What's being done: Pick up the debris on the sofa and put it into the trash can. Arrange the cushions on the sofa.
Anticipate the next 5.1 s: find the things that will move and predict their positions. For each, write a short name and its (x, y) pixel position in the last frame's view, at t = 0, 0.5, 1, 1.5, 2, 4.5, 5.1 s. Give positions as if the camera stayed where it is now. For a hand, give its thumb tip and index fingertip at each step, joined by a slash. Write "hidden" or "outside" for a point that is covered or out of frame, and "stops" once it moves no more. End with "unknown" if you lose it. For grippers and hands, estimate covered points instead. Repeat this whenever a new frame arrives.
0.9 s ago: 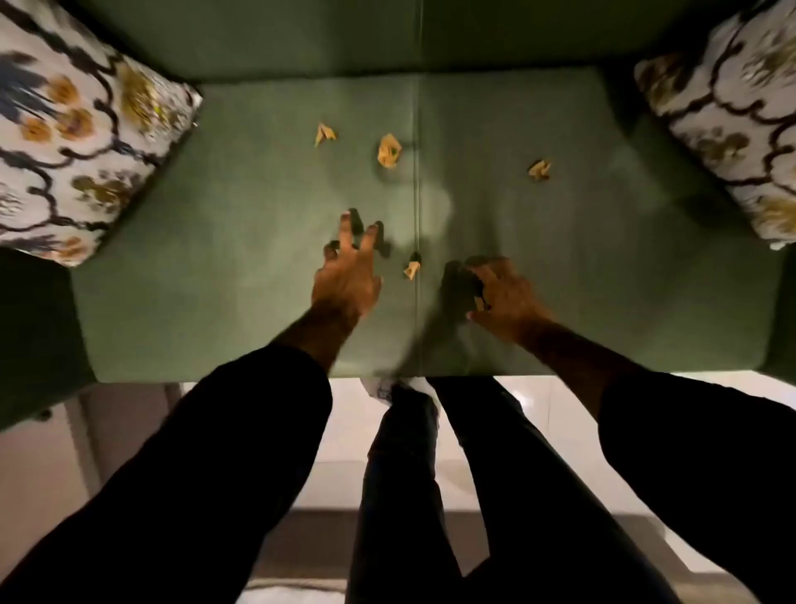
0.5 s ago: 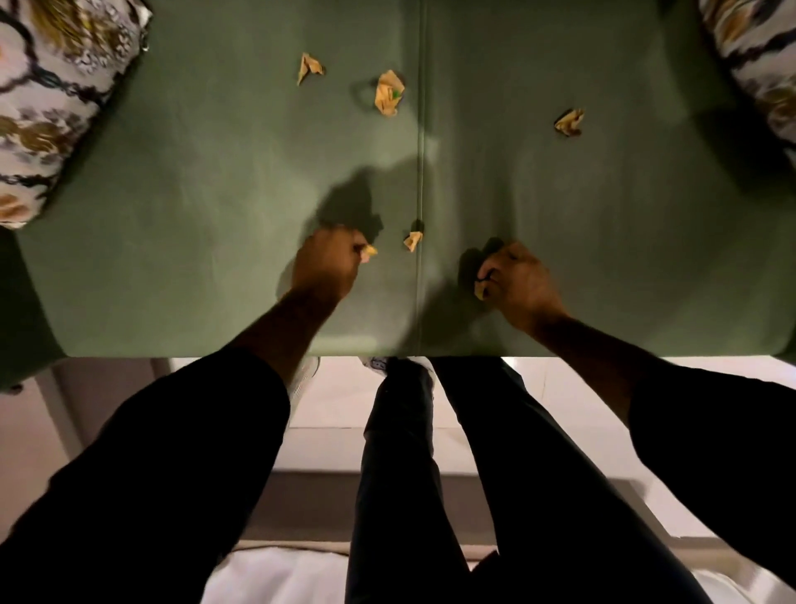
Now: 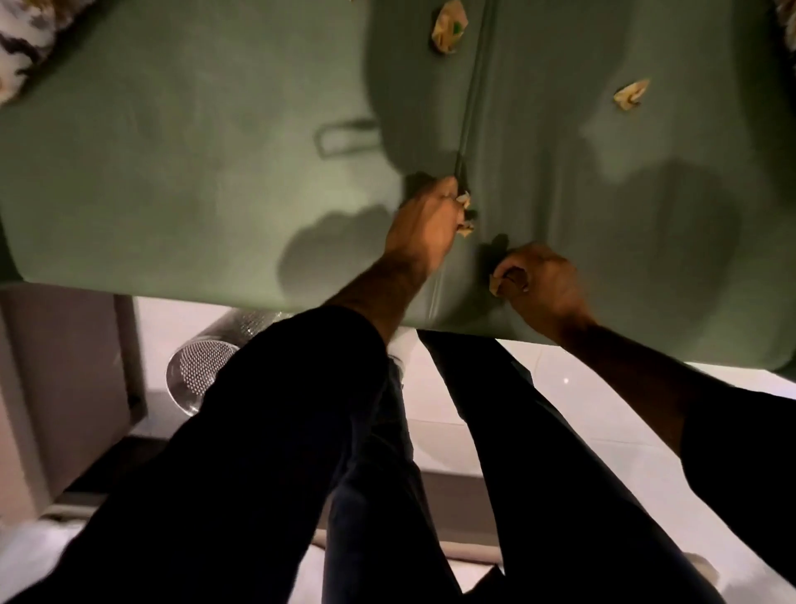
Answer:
small crumpled brown paper scrap: (463, 201) (257, 377) hidden hidden hidden hidden hidden
small crumpled brown paper scrap: (510, 279) (330, 391) hidden hidden hidden hidden hidden
floral patterned cushion: (27, 35) (27, 35) (27, 35) (27, 35) (27, 35) hidden outside
left hand: (453, 213)/(456, 207) (262, 390)/(274, 381) (202, 420)/(195, 410) (191, 393)/(204, 372) (267, 303)/(274, 278) (234, 425)/(212, 402) outside
right hand: (501, 286)/(498, 287) (326, 397)/(318, 397) (188, 427)/(214, 381) (348, 382)/(347, 381) (527, 257)/(529, 229) (224, 385)/(219, 394) outside

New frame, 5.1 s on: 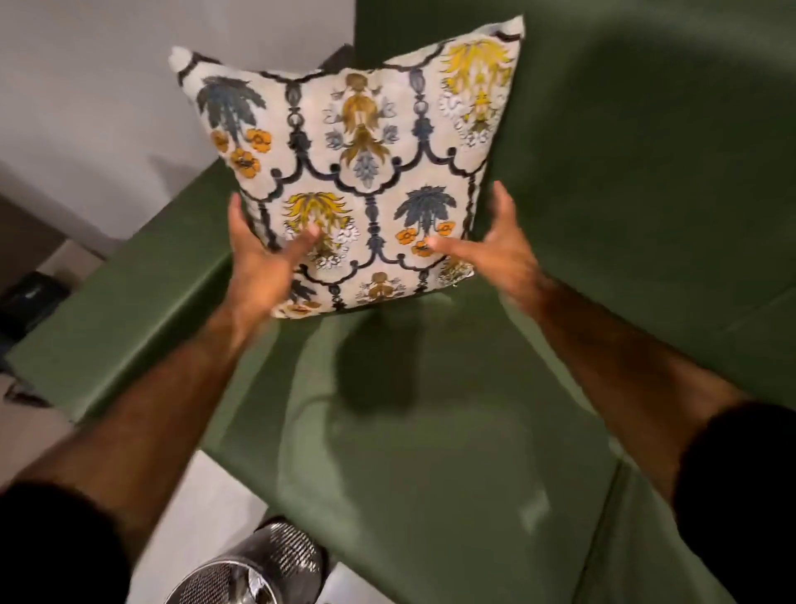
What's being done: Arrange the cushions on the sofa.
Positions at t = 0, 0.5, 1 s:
floral patterned cushion: (357, 174) (569, 253) (725, 332)
left hand: (320, 232)/(253, 194) (524, 257)/(493, 201) outside
right hand: (423, 245)/(485, 189) (609, 329)/(661, 305) outside

